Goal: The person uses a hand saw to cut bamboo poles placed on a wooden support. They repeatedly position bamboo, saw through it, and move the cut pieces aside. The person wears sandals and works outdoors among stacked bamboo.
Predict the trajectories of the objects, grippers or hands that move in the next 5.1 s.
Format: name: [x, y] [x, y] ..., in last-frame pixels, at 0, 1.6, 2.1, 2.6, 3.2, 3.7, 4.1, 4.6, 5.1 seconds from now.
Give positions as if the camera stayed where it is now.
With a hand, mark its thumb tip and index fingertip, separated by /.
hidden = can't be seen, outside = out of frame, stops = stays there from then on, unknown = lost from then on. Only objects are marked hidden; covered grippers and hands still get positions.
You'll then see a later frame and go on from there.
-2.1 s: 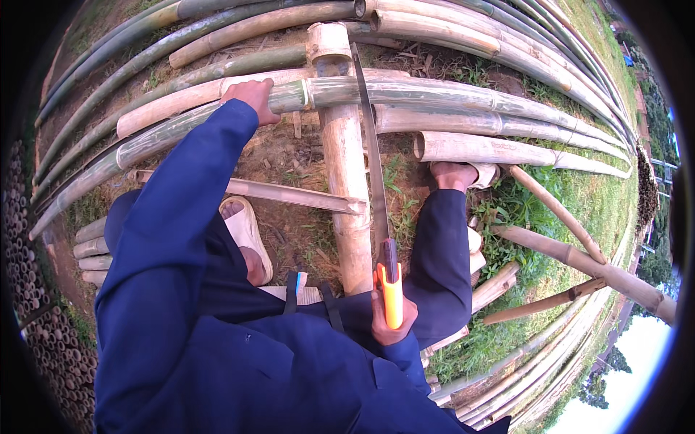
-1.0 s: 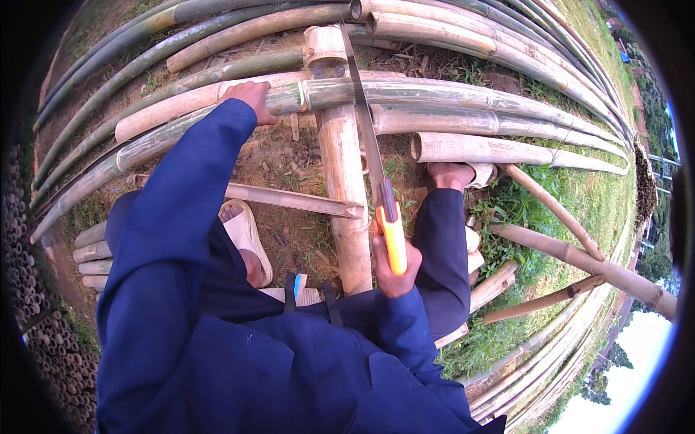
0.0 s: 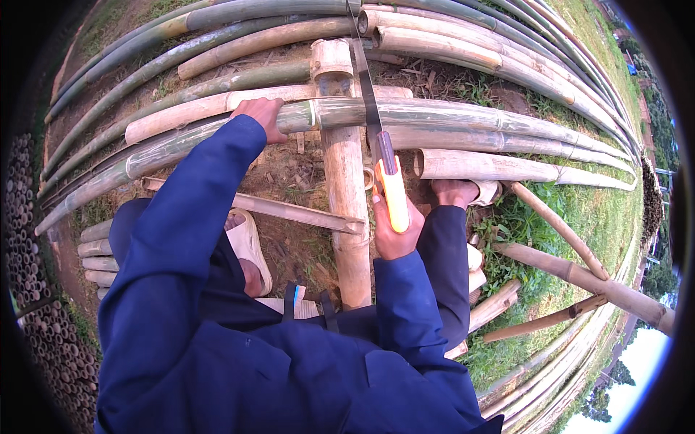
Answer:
hand saw with orange-yellow handle: [376, 128] [375, 155] [376, 192] [383, 186] [382, 128] [383, 162] [383, 227] [385, 221] [383, 231]
right hand: [376, 193]/[382, 181] [371, 223]/[375, 220] [374, 259]/[382, 249] [371, 253]/[377, 241] [380, 193]/[385, 186] [379, 238]/[383, 231] [374, 292]/[383, 276] [373, 277]/[382, 262] [374, 288]/[383, 274]

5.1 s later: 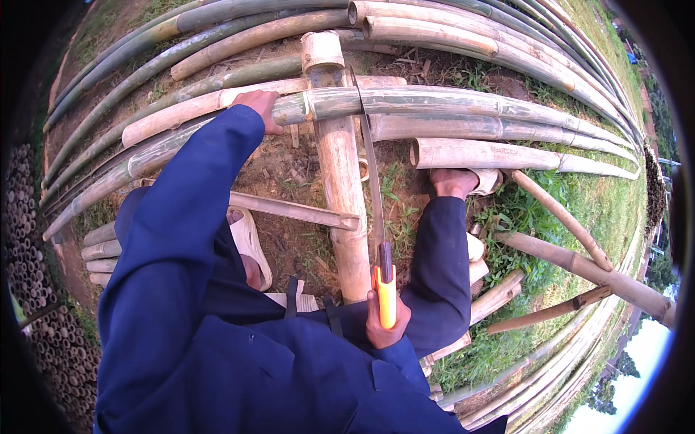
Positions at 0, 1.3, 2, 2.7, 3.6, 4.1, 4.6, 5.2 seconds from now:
hand saw with orange-yellow handle: [379, 222] [368, 118] [376, 224] [371, 116] [368, 122] [373, 130] [371, 123] [377, 142]
green scratched bamboo section: [180, 141] [177, 143] [183, 142] [180, 136] [181, 151] [184, 154] [179, 155] [163, 170]
long pale grey-green bamboo pole: [494, 105] [496, 105] [491, 108] [497, 110] [491, 113] [499, 115] [500, 110] [509, 127]
left hand: [278, 130]/[274, 102] [276, 129]/[274, 99] [276, 132]/[274, 99] [278, 128]/[275, 97] [277, 137]/[275, 104] [279, 146]/[273, 117] [269, 148]/[269, 111] [268, 156]/[265, 119]
right hand: [372, 281]/[381, 266] [366, 191]/[370, 187] [371, 279]/[378, 265] [366, 188]/[369, 188] [369, 177]/[373, 170] [371, 185]/[375, 181] [381, 196]/[384, 192] [379, 215]/[383, 215]

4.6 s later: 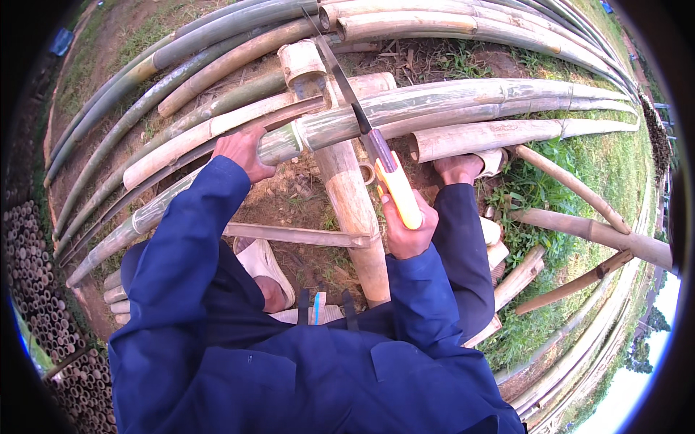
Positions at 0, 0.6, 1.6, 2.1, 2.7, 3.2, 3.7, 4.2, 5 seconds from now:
hand saw with orange-yellow handle: [366, 128] [373, 145] [367, 129] [357, 127] [358, 116] [355, 120] [400, 140] [403, 167] [450, 266]
green scratched bamboo section: [182, 191] [168, 207] [165, 190] [171, 186] [181, 183] [163, 185] [254, 128] [254, 133] [281, 71]
long pale grey-green bamboo pole: [494, 90] [503, 103] [502, 89] [489, 87] [487, 84] [485, 85] [522, 87] [547, 114] [517, 79]
left hand: [270, 169]/[262, 132] [270, 177]/[260, 141] [266, 164]/[258, 130] [275, 159]/[265, 125] [278, 152]/[270, 117] [269, 149]/[267, 116] [251, 163]/[249, 109] [257, 166]/[264, 105] [287, 94]/[278, 60]
right hand: [388, 200]/[391, 196] [388, 220]/[393, 219] [382, 204]/[388, 203] [364, 185]/[370, 181] [368, 174]/[373, 167] [371, 186]/[375, 177] [412, 233]/[421, 222] [419, 260]/[428, 244] [436, 350]/[446, 333]

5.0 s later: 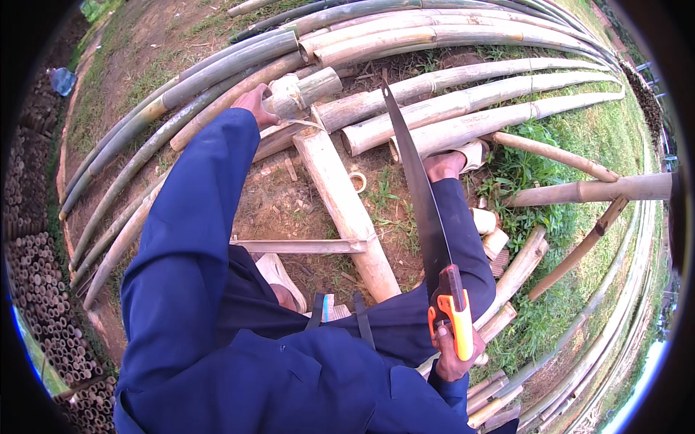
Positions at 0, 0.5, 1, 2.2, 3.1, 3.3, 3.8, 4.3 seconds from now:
hand saw with orange-yellow handle: [432, 239] [388, 228] [507, 249] [518, 289] [491, 231] [491, 231] hidden hidden
green scratched bamboo section: [271, 103] [195, 172] [268, 98] [270, 51] [237, 168] [237, 168] [218, 195] [209, 177]
left hand: [278, 121]/[268, 94] [271, 139]/[251, 116] [284, 109]/[262, 94] [281, 69]/[266, 37] [233, 53]/[222, 29] [126, 136]/[117, 134] [164, 231]/[181, 237] [150, 204]/[160, 206]
right hand: [439, 328]/[446, 310] [409, 310]/[415, 298] [489, 332]/[489, 330] [493, 339]/[496, 335] [488, 327]/[488, 319] [501, 205]/[499, 198] [389, 80]/[397, 89] [385, 62]/[393, 71]

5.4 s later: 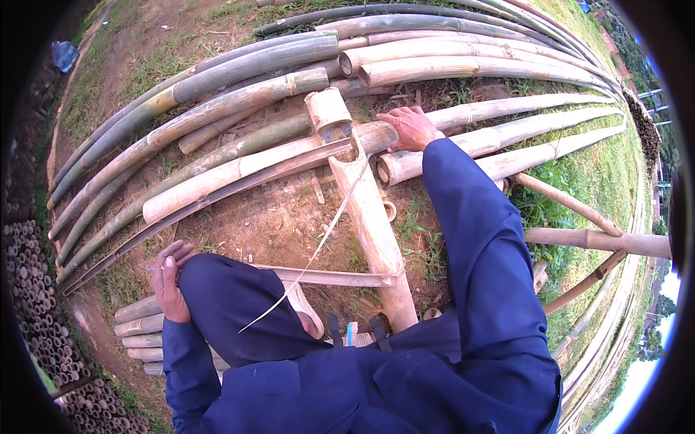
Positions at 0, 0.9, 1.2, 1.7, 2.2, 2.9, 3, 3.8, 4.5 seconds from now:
long pale grey-green bamboo pole: [494, 109] [487, 116] [499, 117] [520, 127] [464, 120] [424, 124] [419, 123] [433, 129] [433, 129]
thin bamboo sliver: [312, 258] [312, 258] [312, 258] [312, 258] [312, 258] hidden hidden [168, 144] [604, 331]
left hand: [164, 254]/[177, 240] [149, 270]/[166, 258] [148, 273]/[164, 260] [138, 290]/[150, 272] [151, 340]/[155, 326] [180, 341]/[167, 322] [180, 342]/[168, 322] [182, 329]/[167, 310] [168, 302]/[159, 285]
right hand: [394, 146]/[382, 115] [397, 159]/[388, 131] [394, 168]/[387, 136] [395, 187]/[399, 153] [288, 197]/[302, 157] [225, 189]/[225, 170] [221, 189]/[222, 169] [256, 122]/[265, 133] unknown

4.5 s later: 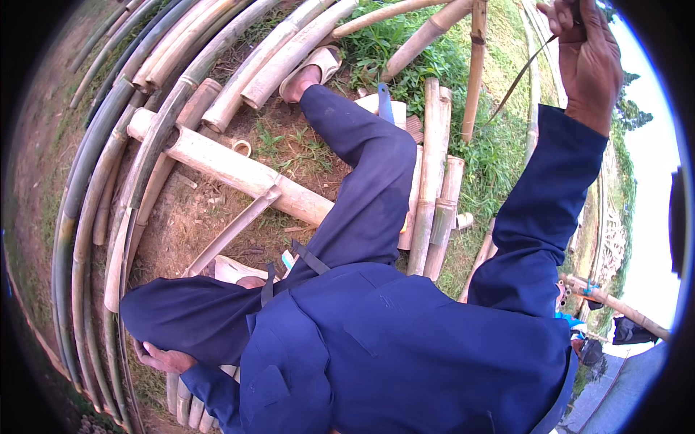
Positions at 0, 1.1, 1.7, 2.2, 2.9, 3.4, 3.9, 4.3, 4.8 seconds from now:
long pale grey-green bamboo pole: [190, 78] [190, 78] [190, 78] [190, 78] [225, 32] [248, 19] outside [206, 46] [180, 116]
left hand: [142, 342]/[135, 338] [144, 253]/[127, 236] [140, 251]/[118, 235] [146, 277]/[128, 270] [167, 152]/[146, 140] [216, 79]/[195, 67] [205, 73]/[188, 66] [129, 242]/[111, 220] [112, 332]/[92, 312]

